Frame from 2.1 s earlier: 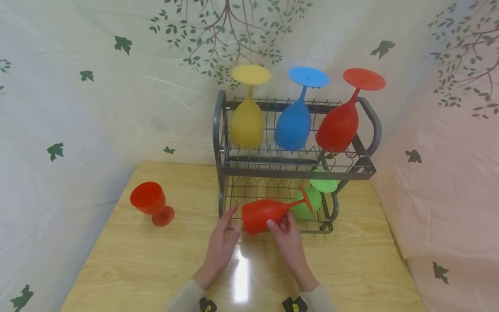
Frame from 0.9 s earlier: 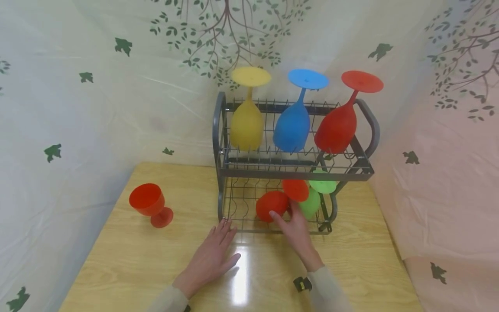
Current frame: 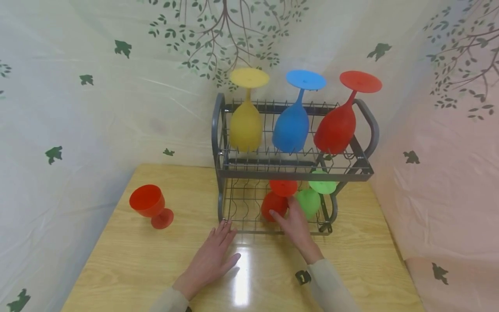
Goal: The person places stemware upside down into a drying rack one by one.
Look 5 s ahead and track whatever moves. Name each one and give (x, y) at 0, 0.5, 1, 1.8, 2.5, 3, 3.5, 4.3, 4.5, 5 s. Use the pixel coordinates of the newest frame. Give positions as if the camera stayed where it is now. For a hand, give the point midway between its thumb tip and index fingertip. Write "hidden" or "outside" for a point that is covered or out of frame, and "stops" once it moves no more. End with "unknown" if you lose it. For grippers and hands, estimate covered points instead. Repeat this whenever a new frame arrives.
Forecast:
red plastic wine glass: (150, 205) (150, 205) (150, 205) (150, 205) (150, 205) (150, 205) (150, 205) (150, 208) (153, 212) (168, 226)
left hand: (238, 241) (238, 240) (237, 239) (214, 230) (186, 213) (177, 199) (167, 194) (156, 196) (155, 198) (166, 206)
right hand: (275, 202) (277, 201) (280, 201) (284, 217) (279, 226) stops

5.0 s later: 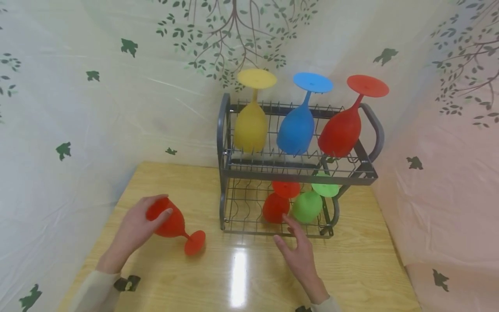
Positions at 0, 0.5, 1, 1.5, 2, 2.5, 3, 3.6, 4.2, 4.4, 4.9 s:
red plastic wine glass: (172, 223) (195, 230) (214, 230) (225, 223) (234, 214) (245, 214) (254, 216) (256, 217) (259, 214) (260, 212) (260, 208)
left hand: (170, 203) (186, 207) (199, 210) (204, 207) (211, 201) (223, 203) (230, 205) (232, 207) (225, 208) (222, 211) (223, 225)
right hand: (279, 226) (285, 226) (288, 225) (292, 223) (293, 224) (279, 223) (268, 219) (261, 219) (265, 216) (265, 215) (264, 210)

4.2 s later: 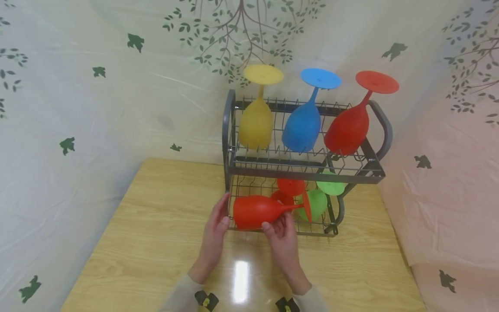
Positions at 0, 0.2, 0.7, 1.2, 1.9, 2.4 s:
red plastic wine glass: (264, 211) (265, 210) (265, 205) (261, 204) (251, 201) (248, 201)
left hand: (230, 205) (227, 208) (227, 221) (232, 234) (233, 238) (235, 237)
right hand: (269, 214) (270, 212) (268, 207) (260, 204) (251, 200) (248, 201)

